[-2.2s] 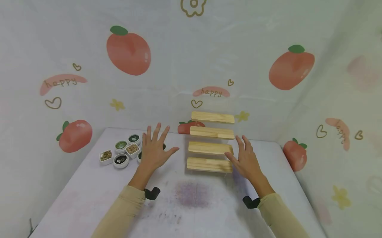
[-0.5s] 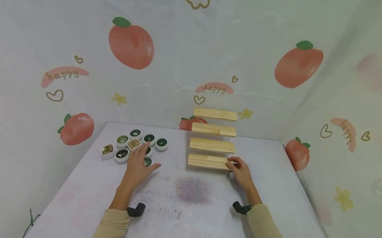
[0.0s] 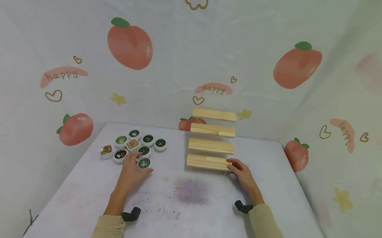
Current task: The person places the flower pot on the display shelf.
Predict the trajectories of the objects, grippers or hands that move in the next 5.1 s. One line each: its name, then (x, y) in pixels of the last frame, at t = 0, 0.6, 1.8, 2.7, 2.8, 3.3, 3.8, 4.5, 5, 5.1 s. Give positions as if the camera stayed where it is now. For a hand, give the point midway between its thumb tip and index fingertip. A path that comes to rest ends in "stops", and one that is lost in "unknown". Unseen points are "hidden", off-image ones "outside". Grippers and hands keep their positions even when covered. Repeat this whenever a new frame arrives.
round white pot with teal-green top: (144, 163) (144, 164) (165, 144) (205, 148) (206, 149) (219, 157) (222, 159) stops
left hand: (143, 162) (142, 164) (165, 145) (203, 149) (205, 150) (218, 158) (220, 160) stops

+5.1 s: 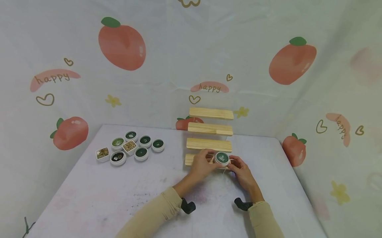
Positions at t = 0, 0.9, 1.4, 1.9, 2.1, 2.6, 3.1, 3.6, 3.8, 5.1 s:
round white pot with dark green top: (141, 154) (141, 154) (141, 154) (141, 154) (141, 154) (141, 153) (142, 154) (146, 150) (151, 146) (196, 151)
left hand: (218, 159) (183, 149) (159, 148) (145, 150) (142, 151) (139, 152) (141, 154) (146, 150) (150, 146) (195, 152)

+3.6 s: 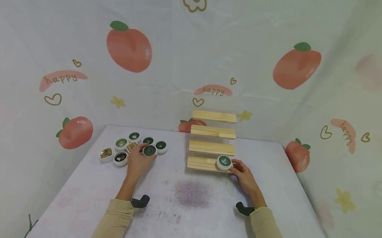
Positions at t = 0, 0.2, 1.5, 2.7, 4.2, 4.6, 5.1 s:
round white pot with dark green top: (149, 151) (154, 148) (199, 153) (210, 161) stops
left hand: (149, 151) (153, 147) (198, 154) (208, 162) (179, 146) (167, 142) (161, 144)

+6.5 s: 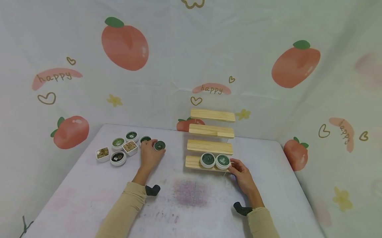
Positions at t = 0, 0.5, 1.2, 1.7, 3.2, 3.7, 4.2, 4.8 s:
round white pot with dark green top: (159, 146) (161, 145) (174, 140) (187, 146) (193, 158) stops
left hand: (158, 146) (160, 145) (172, 141) (185, 147) (191, 159) (191, 159) (185, 153) (158, 148)

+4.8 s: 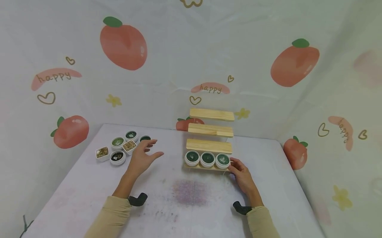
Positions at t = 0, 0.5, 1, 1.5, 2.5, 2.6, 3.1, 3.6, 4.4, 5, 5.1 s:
square white pot with tan pebbles: (130, 147) (130, 147) (129, 145) (129, 146) (129, 140) (130, 139) (142, 128) (164, 129) (202, 136) (216, 141) (217, 141)
left hand: (157, 148) (134, 141) (127, 142) (128, 147) (126, 141) (127, 139) (141, 128) (161, 128) (199, 137) (214, 140) (215, 140)

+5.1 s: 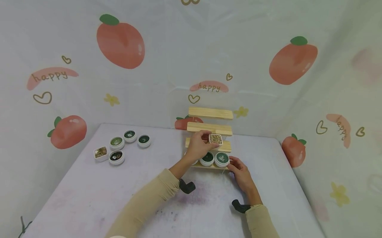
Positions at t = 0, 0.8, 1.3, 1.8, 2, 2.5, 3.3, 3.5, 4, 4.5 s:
left hand: (214, 139) (216, 140) (212, 139) (193, 137) (183, 137) (161, 136) (143, 139) (143, 140) (141, 141) (145, 137)

